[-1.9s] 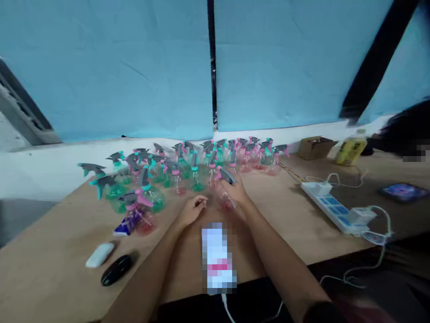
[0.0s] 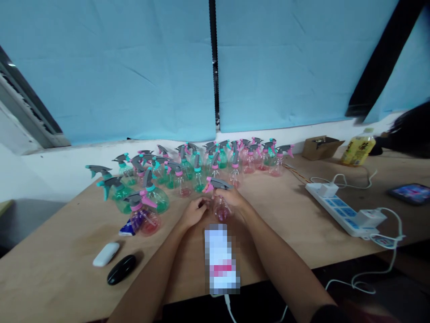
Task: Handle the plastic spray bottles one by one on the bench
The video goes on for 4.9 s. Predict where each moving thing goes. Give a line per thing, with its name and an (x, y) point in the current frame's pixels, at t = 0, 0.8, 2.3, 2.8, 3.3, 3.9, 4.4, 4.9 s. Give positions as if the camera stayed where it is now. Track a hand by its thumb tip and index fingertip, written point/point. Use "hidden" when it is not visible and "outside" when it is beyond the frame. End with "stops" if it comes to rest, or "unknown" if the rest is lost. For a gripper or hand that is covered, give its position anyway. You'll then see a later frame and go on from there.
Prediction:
pink spray bottle: (221, 201) (220, 200) (261, 177) (261, 175) (264, 174) stops
pink spray bottle: (147, 214) (147, 214) (147, 214) hidden hidden (217, 200) (219, 198) (220, 199)
left hand: (208, 204)/(212, 202) (208, 204)/(211, 204) (127, 214)/(100, 203) unknown
right hand: (216, 194)/(210, 192) (216, 194)/(210, 192) (257, 178)/(265, 169) (259, 177)/(273, 168) (220, 197)/(217, 182) (209, 189)/(205, 187) (211, 188)/(206, 185) (214, 191)/(208, 187)

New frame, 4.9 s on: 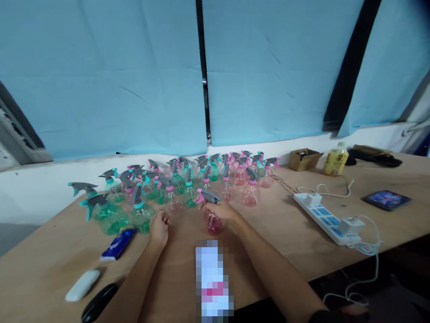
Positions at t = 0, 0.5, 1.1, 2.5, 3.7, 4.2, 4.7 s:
pink spray bottle: (213, 214) (213, 214) (214, 214) (215, 212) (249, 198) (254, 201) (254, 204)
green spray bottle: (142, 213) (142, 213) (142, 213) (142, 213) (145, 211) (166, 213) hidden
left hand: (167, 211)/(161, 218) (168, 214)/(160, 222) (169, 215)/(162, 221) (169, 211)/(165, 218) (159, 209)/(134, 206) (176, 211)/(161, 205) unknown
right hand: (206, 206)/(201, 202) (207, 207)/(203, 203) (207, 206)/(204, 204) (207, 201)/(206, 200) (242, 198)/(251, 184) (251, 193)/(267, 180) (228, 209)/(231, 194)

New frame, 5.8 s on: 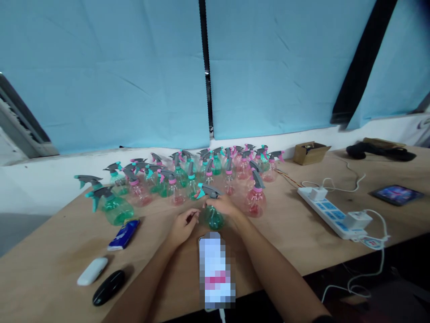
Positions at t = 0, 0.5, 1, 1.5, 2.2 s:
left hand: (197, 215)/(200, 215) (196, 222)/(200, 223) (197, 222)/(199, 225) (198, 222)/(200, 224) (199, 222)/(203, 223)

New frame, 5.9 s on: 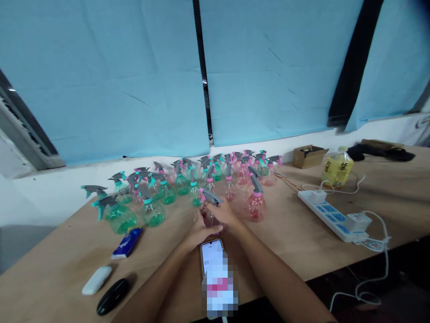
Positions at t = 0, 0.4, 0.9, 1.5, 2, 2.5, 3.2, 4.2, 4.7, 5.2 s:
pink spray bottle: (211, 212) (213, 217) (210, 218) (210, 218) (211, 217) (200, 212) (186, 205) (170, 201) stops
green spray bottle: (195, 189) (195, 189) (195, 189) (195, 189) (195, 189) (195, 189) (195, 189) (194, 192) (195, 194) (203, 204)
left hand: (217, 226)/(209, 210) (199, 213)/(198, 215) (203, 215)/(202, 216) (203, 215)/(201, 217) (199, 213)/(199, 214) (191, 212)/(192, 216) (195, 212)/(201, 217) (198, 201)/(185, 191) (202, 201)/(188, 192) (207, 211)/(197, 201)
right hand: (206, 203)/(201, 200) (208, 208)/(204, 208) stops

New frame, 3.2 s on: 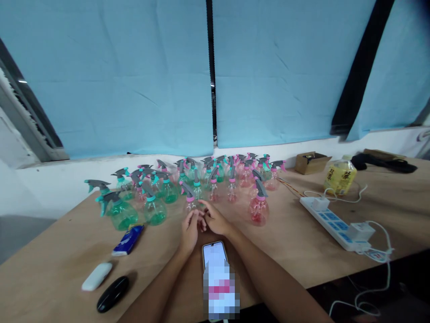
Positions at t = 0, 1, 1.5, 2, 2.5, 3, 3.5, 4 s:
pink spray bottle: (191, 205) (174, 200) stops
green spray bottle: (198, 189) (197, 192) (198, 194) (206, 204) (214, 213) stops
left hand: (198, 212)/(204, 217) (201, 201)/(188, 191) (204, 202)/(191, 191) (209, 212)/(200, 201) (204, 210)/(208, 210) (204, 210)/(205, 213) stops
right hand: (203, 213)/(199, 201) (206, 212)/(207, 199) (207, 207)/(210, 197) unknown

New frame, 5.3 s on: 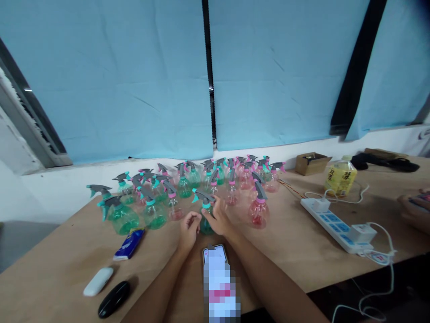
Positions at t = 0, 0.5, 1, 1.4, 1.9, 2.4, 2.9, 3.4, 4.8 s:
green spray bottle: (206, 214) (197, 203) (202, 199) (200, 199) (195, 194) stops
pink spray bottle: (214, 187) (214, 187) (214, 187) (214, 187) (214, 189) (216, 192) (215, 193) hidden (214, 219)
left hand: (201, 215)/(200, 221) (201, 212)/(203, 216) (202, 212)/(202, 211) (206, 214)/(209, 210) (207, 215)/(207, 207) (206, 214)/(204, 205) (204, 213)/(203, 204) unknown
right hand: (206, 210)/(209, 199) (211, 216)/(211, 204) (216, 207)/(219, 191) (214, 202)/(221, 187) stops

